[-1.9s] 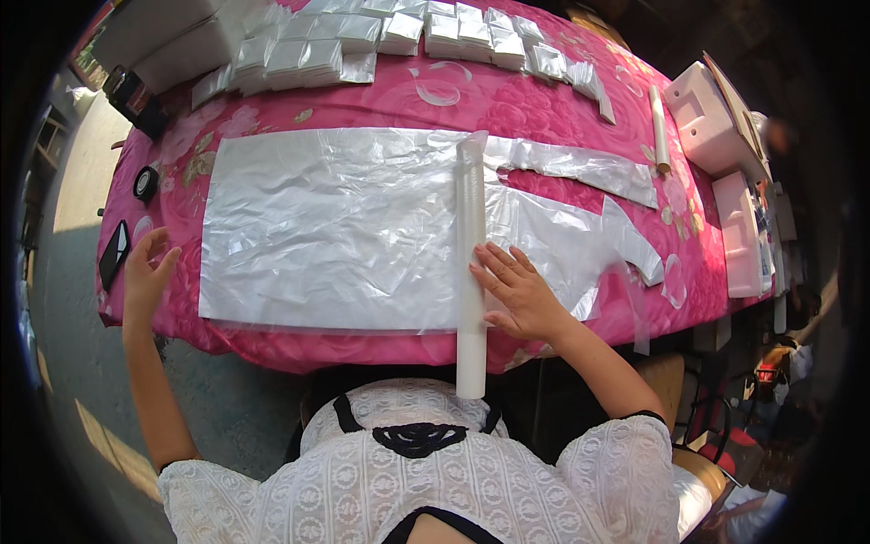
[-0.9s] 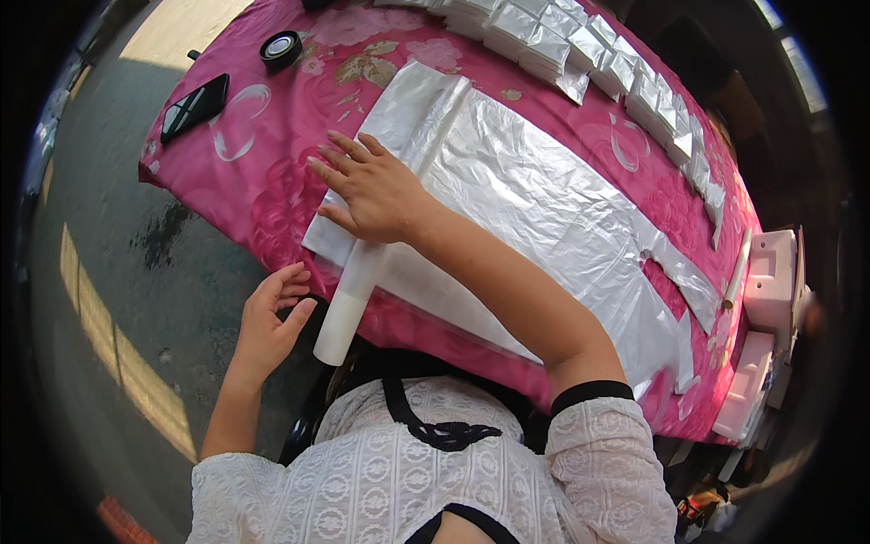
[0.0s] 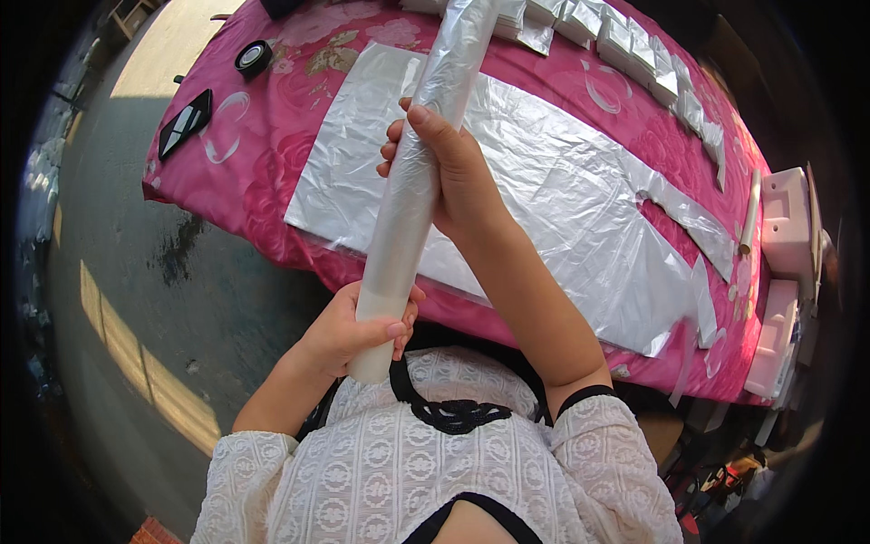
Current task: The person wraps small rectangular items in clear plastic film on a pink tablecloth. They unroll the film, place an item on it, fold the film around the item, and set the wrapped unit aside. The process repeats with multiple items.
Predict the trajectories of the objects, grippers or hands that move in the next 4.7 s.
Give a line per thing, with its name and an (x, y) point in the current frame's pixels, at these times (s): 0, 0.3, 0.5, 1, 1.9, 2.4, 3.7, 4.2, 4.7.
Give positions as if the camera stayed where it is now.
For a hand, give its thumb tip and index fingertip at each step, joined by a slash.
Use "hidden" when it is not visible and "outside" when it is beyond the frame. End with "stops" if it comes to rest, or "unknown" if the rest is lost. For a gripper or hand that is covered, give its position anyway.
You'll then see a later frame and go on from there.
white plastic tube: (413, 184) (448, 210) (461, 217) (464, 216) (443, 280) (448, 282) (452, 298) (464, 287) (465, 286)
clear plastic film bag: (428, 136) (479, 160) (495, 173) (503, 182) (489, 250) (494, 249) (508, 251) (524, 242) (513, 253)
left hand: (406, 327)/(419, 289) (431, 352)/(450, 321) (442, 356)/(463, 326) (424, 282)/(436, 294) (409, 354)/(414, 334) (416, 359)/(412, 331) (398, 391)/(408, 357) stops
right hand: (417, 106)/(401, 105) (473, 150)/(450, 138) (487, 170)/(465, 147) (475, 201)/(472, 181) (548, 190)/(545, 196) (554, 191)/(553, 196) (589, 180)/(591, 183) (603, 158)/(598, 176) (578, 184)/(589, 201)

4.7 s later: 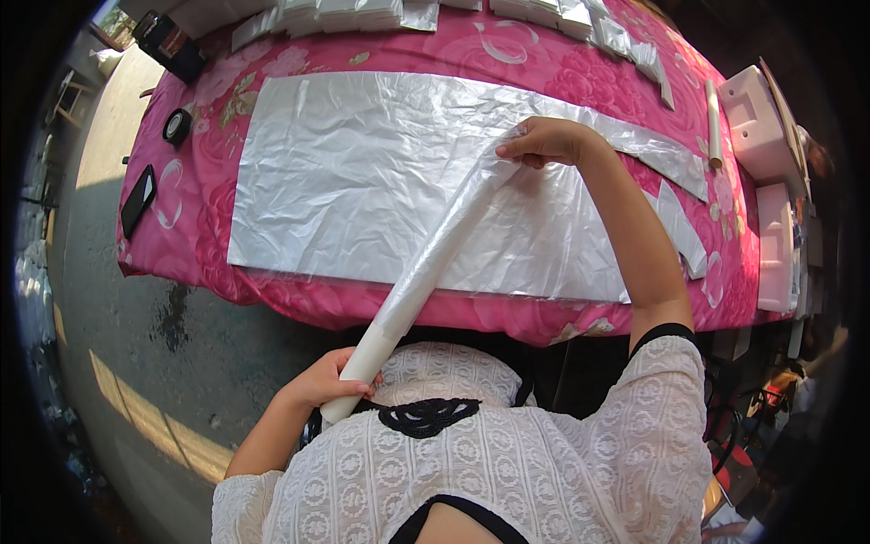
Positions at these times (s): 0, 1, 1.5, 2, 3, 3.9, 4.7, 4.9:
white plastic tube: (417, 279) (424, 288) (422, 286) (424, 288) (390, 342) (451, 232) (550, 129) (594, 127)
clear plastic film bag: (449, 234) (456, 236) (454, 236) (458, 234) (508, 183) (485, 156) (485, 191) (486, 189)
left hand: (369, 391)/(381, 361) (372, 395)/(383, 366) (374, 391)/(385, 364) (382, 384)/(392, 359) (285, 408)/(302, 367) (453, 343)/(480, 278) stops
right hand: (493, 145)/(515, 159) (496, 145)/(511, 161) (495, 138)/(509, 159) (503, 129)/(521, 142) (545, 91)/(555, 107) (496, 77)/(505, 88) (580, 187)/(589, 153) (607, 176)/(620, 145)

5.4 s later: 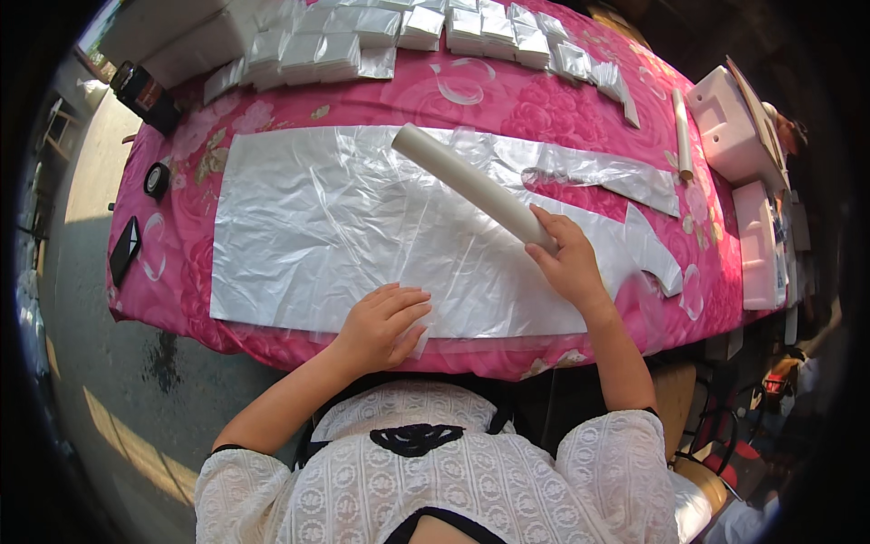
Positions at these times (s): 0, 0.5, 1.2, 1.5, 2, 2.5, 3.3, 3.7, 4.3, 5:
white plastic tube: (495, 200) (575, 198) stops
left hand: (420, 340)/(427, 299) (438, 312)/(433, 255) (429, 335)/(437, 276) unknown
right hand: (531, 249)/(533, 209) (469, 243)/(474, 202) (473, 215)/(467, 187) (473, 211)/(468, 181) (478, 206)/(469, 180) (481, 249)/(459, 234) (452, 294)/(440, 277) (454, 314)/(443, 303) (454, 318)/(441, 305) (442, 316)/(434, 292)

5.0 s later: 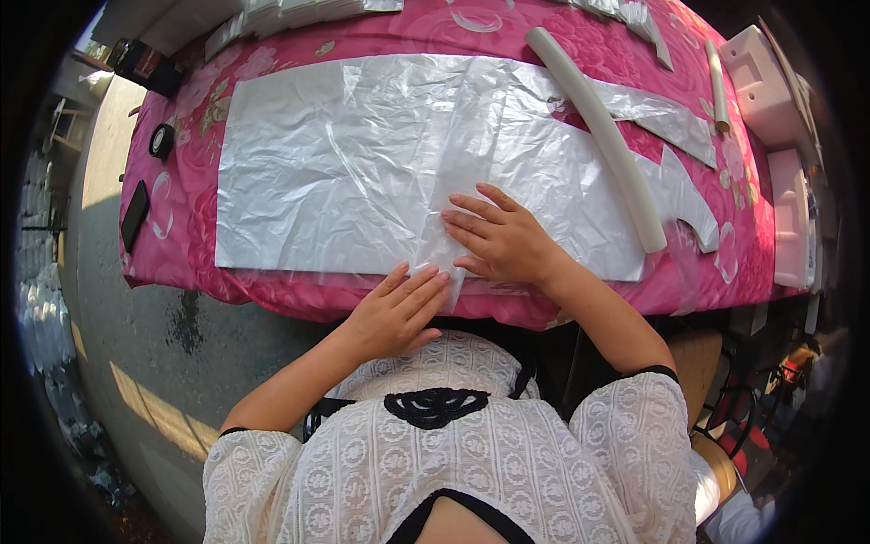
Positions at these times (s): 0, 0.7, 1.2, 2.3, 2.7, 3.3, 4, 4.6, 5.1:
white plastic tube: (608, 133) (608, 133) (605, 133) (496, 95) stops
clear plastic film bag: (461, 181) (469, 181) (472, 187) (466, 204) (458, 220) (454, 237) (462, 181) (461, 176) (466, 253)
left hand: (434, 331)/(443, 293) (442, 336)/(457, 272) (447, 341)/(476, 287) (461, 328)/(498, 293) (434, 330)/(461, 308) (424, 296)/(452, 243) (456, 242)/(458, 187) (442, 213)/(459, 177) (430, 270)/(458, 236)
right hand: (461, 255)/(452, 228) (444, 247)/(423, 195) (572, 135)/(587, 97) (525, 109)/(505, 73) (498, 224)/(465, 196) (477, 262)/(456, 241) (474, 196)/(485, 212) (493, 194)/(473, 172) (492, 251)/(473, 239)

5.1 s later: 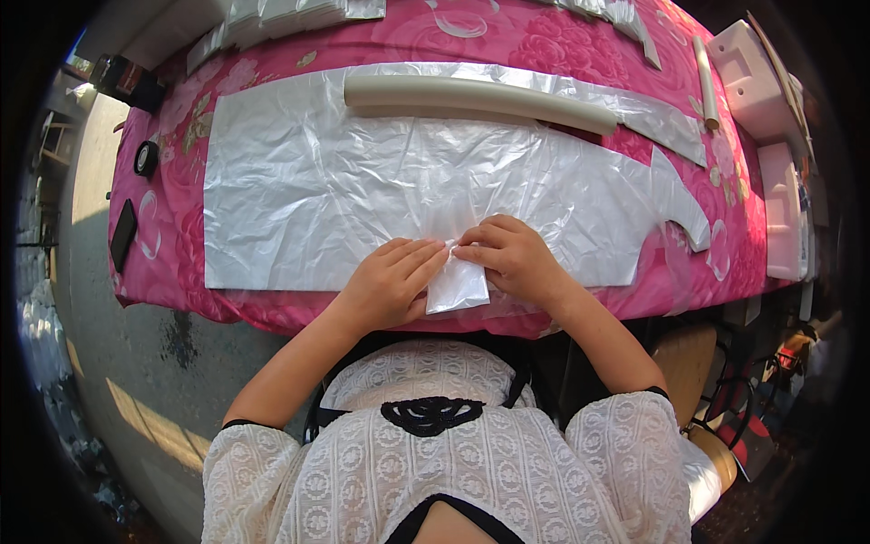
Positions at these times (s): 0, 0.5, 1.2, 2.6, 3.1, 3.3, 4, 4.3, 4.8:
white plastic tube: (483, 98) (483, 98) (483, 98) (483, 98) (483, 98) (483, 98) (480, 106) (600, 116) (508, 234)
clear plastic film bag: (455, 265) (447, 206) (452, 217) (395, 307) (388, 312) (365, 62) (380, 5) stops
left hand: (419, 284)/(446, 249) (434, 223)/(400, 176) (480, 261)/(444, 178) (398, 341)/(408, 340) (354, 322)/(349, 303) (291, 257)/(278, 231) (296, 175)/(279, 127) unknown
right hand: (482, 262)/(462, 252) (461, 210)/(480, 225) (469, 233)/(489, 235) (378, 326)/(358, 272) (403, 295)/(396, 285) (379, 56)/(381, 59) (482, 126)/(468, 81) (598, 145)/(601, 99) (507, 265)/(535, 207)

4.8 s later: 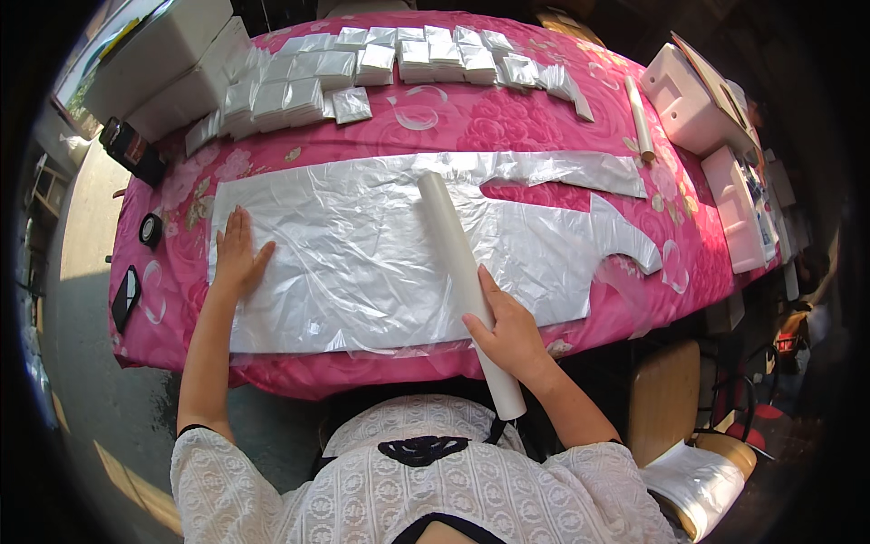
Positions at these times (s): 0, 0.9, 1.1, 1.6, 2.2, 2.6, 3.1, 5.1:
white plastic tube: (470, 292) (429, 295) (429, 295) (429, 295) (452, 297) (454, 301) (472, 294) (476, 291)
clear plastic film bag: (415, 258) (441, 259) (451, 256) (463, 257) (497, 263) (387, 274) (373, 279) (375, 256)
left hand: (269, 244)/(244, 210) (359, 220)/(347, 177) (363, 219)/(348, 174) (375, 248)/(374, 204) (485, 319)/(481, 264) (337, 276)/(337, 277) (257, 259)/(259, 254) (427, 368)/(428, 332)
right hand: (471, 318)/(489, 267) (503, 171)/(507, 167) (509, 176)/(513, 153) (578, 263)/(596, 233) (605, 259)/(601, 264) (454, 385)/(478, 365) (473, 388)/(480, 382) (267, 250)/(270, 217)

